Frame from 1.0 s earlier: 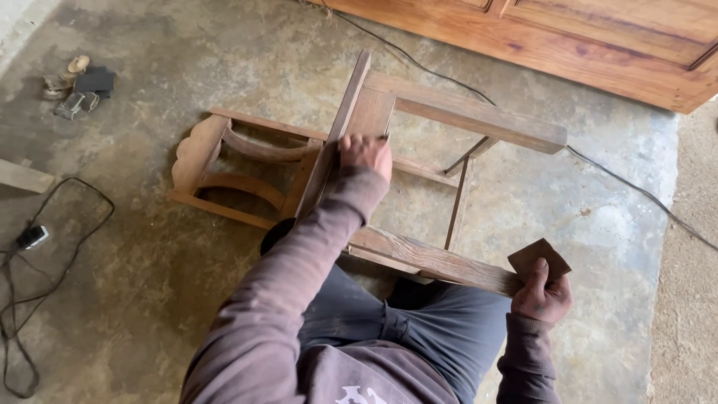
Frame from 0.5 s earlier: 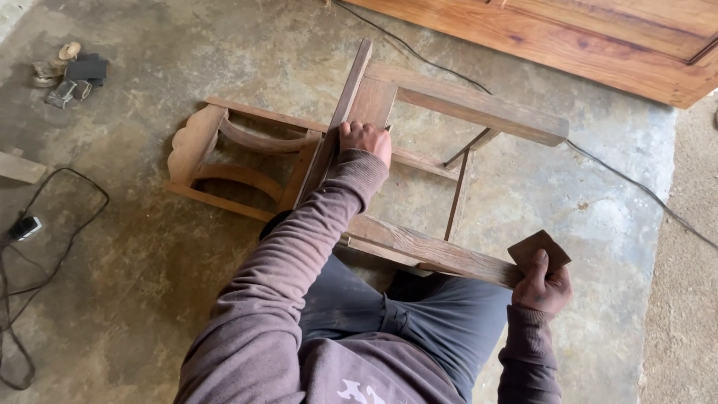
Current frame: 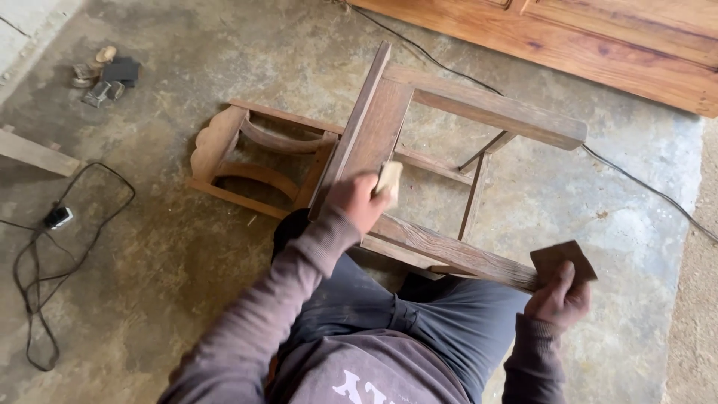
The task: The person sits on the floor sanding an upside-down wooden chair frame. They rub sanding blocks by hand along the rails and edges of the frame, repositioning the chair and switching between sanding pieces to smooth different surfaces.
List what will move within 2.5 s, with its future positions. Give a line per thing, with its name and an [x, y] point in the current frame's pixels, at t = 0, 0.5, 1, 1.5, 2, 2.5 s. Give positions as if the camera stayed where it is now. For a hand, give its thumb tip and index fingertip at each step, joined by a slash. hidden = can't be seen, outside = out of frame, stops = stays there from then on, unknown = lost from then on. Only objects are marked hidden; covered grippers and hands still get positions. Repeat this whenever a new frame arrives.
folded tan sanding pad: [388, 181] [428, 302] [416, 300] [406, 285] [394, 255] [355, 228]
flat brown sandpaper square: [563, 264] hidden hidden hidden [282, 208] [294, 170]
left hand: [391, 193]/[387, 193] [424, 320]/[415, 326] [412, 323]/[409, 313] [389, 298]/[376, 299] [278, 232]/[285, 228] [299, 192]/[295, 178]
right hand: [569, 265]/[567, 255] [459, 313]/[438, 298] [428, 314]/[446, 284] [415, 304]/[422, 274] [404, 266]/[405, 255] [370, 247]/[347, 223]

